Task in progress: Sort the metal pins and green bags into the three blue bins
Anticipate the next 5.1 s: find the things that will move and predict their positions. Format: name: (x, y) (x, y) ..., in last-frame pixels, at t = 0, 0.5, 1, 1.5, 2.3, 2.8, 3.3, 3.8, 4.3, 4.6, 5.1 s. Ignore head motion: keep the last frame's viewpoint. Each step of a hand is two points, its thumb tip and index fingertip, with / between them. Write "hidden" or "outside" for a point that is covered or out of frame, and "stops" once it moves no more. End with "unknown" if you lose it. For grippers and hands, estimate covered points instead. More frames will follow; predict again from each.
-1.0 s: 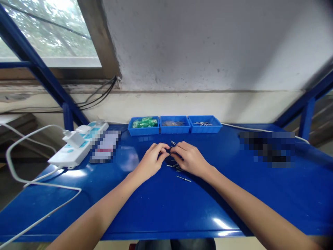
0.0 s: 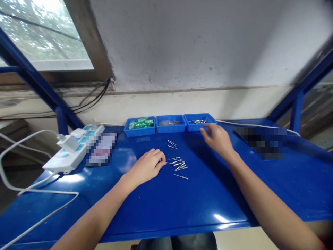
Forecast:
silver metal pin: (170, 163) (167, 156) (169, 156) (168, 152) hidden hidden hidden hidden hidden hidden hidden
silver metal pin: hidden hidden hidden hidden (169, 153) (168, 148) (197, 116) hidden hidden hidden hidden
silver metal pin: hidden hidden hidden hidden hidden hidden hidden (165, 151) (167, 151) (174, 138) hidden
left hand: (165, 161)/(163, 164) (163, 154)/(163, 159) (166, 155)/(164, 161) (164, 152)/(164, 156) (164, 153)/(165, 157) (165, 151)/(167, 153) (171, 158)/(172, 159) (161, 149)/(164, 153) (164, 150)/(166, 154) (170, 158)/(171, 157) (169, 163)/(170, 159)
right hand: (199, 129)/(201, 126) (172, 155)/(171, 154) (171, 157)/(172, 157) (171, 153)/(172, 152) (177, 150)/(176, 147) (173, 150)/(173, 150) (198, 125)/(200, 124) (172, 153)/(169, 152) (171, 152)/(172, 151) (182, 139)/(181, 139) (173, 151)/(171, 149)

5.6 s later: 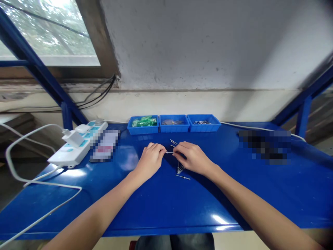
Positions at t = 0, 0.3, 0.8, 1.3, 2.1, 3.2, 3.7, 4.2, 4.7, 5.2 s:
silver metal pin: (169, 153) (172, 150) (209, 116) hidden hidden hidden hidden hidden hidden hidden
silver metal pin: hidden hidden hidden hidden hidden (168, 152) (209, 125) hidden hidden hidden
silver metal pin: hidden hidden hidden hidden (162, 181) (162, 181) (171, 180) (169, 153) hidden hidden
silver metal pin: hidden hidden hidden hidden hidden (175, 161) (175, 161) (175, 161) (176, 159) (169, 152)
left hand: (165, 151)/(165, 154) (167, 152)/(169, 154) (180, 168)/(176, 165) (165, 157)/(165, 159) (168, 153)/(167, 157) (164, 148)/(164, 156) (168, 175)/(169, 179) (165, 151)/(167, 149) (176, 159)/(175, 160) (168, 152)/(169, 151)
right hand: (175, 154)/(174, 155) (176, 151)/(175, 152) (209, 125)/(208, 125) (173, 156)/(170, 150) (173, 155)/(173, 155) (172, 154)/(173, 155) (205, 126)/(207, 124) (174, 154)/(174, 155) (194, 137)/(193, 134) (177, 151)/(177, 154)

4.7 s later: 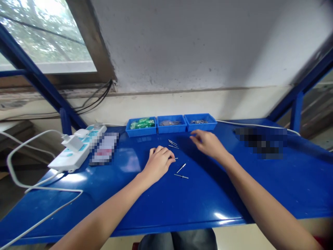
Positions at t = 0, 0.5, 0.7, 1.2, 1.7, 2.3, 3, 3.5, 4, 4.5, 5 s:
silver metal pin: (174, 158) (167, 151) (170, 151) (202, 121) hidden hidden hidden hidden hidden hidden hidden
silver metal pin: (181, 176) (181, 176) (181, 176) (184, 179) (167, 154) (170, 153) hidden hidden hidden hidden hidden
silver metal pin: (181, 168) (181, 168) (181, 168) (181, 168) (181, 168) (181, 168) (166, 154) (168, 152) (178, 140) hidden hidden
left hand: (175, 159)/(174, 160) (166, 152)/(167, 151) (166, 151)/(167, 155) (183, 177)/(184, 178) (164, 150)/(164, 157) (169, 154)/(171, 162) (165, 152)/(166, 156) (165, 151)/(167, 154) (168, 143)/(169, 150) (168, 145)/(168, 148) (170, 144)/(170, 145)
right hand: (191, 136)/(190, 134) (175, 151)/(175, 153) (174, 152)/(172, 152) (203, 126)/(206, 122) (171, 157)/(170, 154) (175, 152)/(176, 154) (170, 153)/(171, 155) (171, 151)/(173, 153) (182, 138)/(181, 139) (179, 144)/(179, 142) (176, 143)/(178, 145)

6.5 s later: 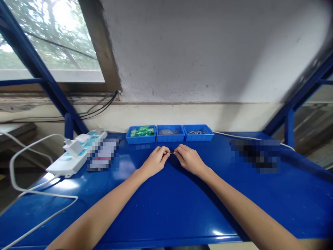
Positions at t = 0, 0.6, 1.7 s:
silver metal pin: (172, 153) (185, 139) hidden
left hand: (168, 155)/(170, 154) (167, 153)/(170, 147) (166, 150)/(165, 160)
right hand: (175, 153)/(175, 155) (191, 140)/(188, 141) (174, 154)/(173, 156)

